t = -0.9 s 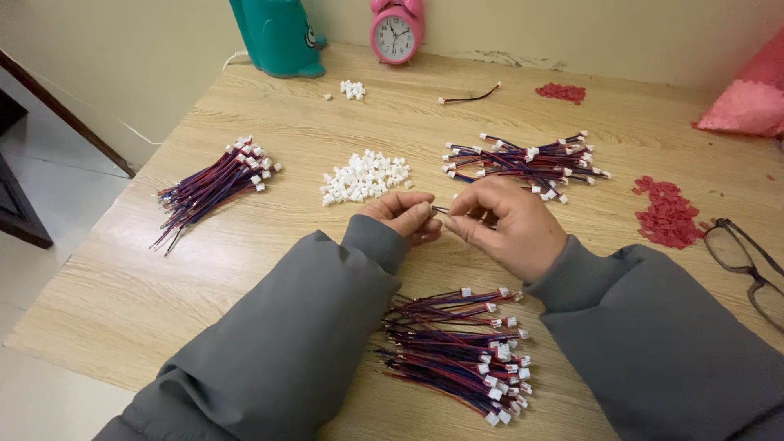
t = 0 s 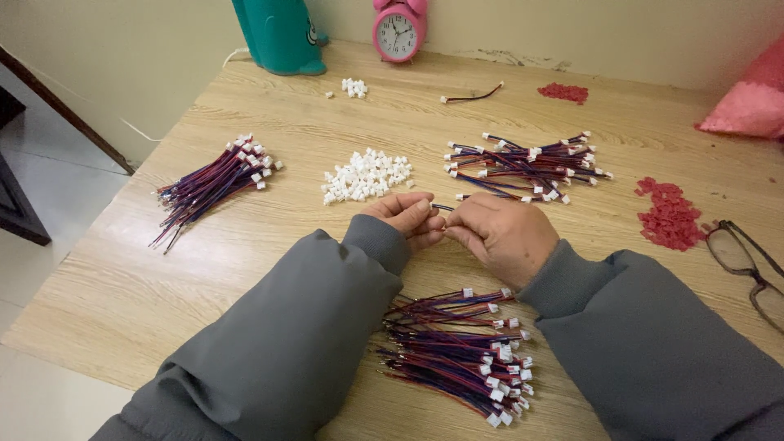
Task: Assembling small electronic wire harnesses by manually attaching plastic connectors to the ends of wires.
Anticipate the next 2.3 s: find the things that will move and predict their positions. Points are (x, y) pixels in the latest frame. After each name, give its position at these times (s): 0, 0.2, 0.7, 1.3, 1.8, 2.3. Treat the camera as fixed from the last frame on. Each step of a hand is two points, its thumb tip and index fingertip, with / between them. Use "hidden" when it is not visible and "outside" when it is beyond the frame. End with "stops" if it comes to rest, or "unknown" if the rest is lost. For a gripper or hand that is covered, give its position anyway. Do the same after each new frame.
right hand: (449, 226)/(452, 228) (449, 221)/(443, 225) (460, 212)/(460, 213) (461, 213)/(465, 217) (458, 215)/(458, 215) (467, 260)/(471, 241)

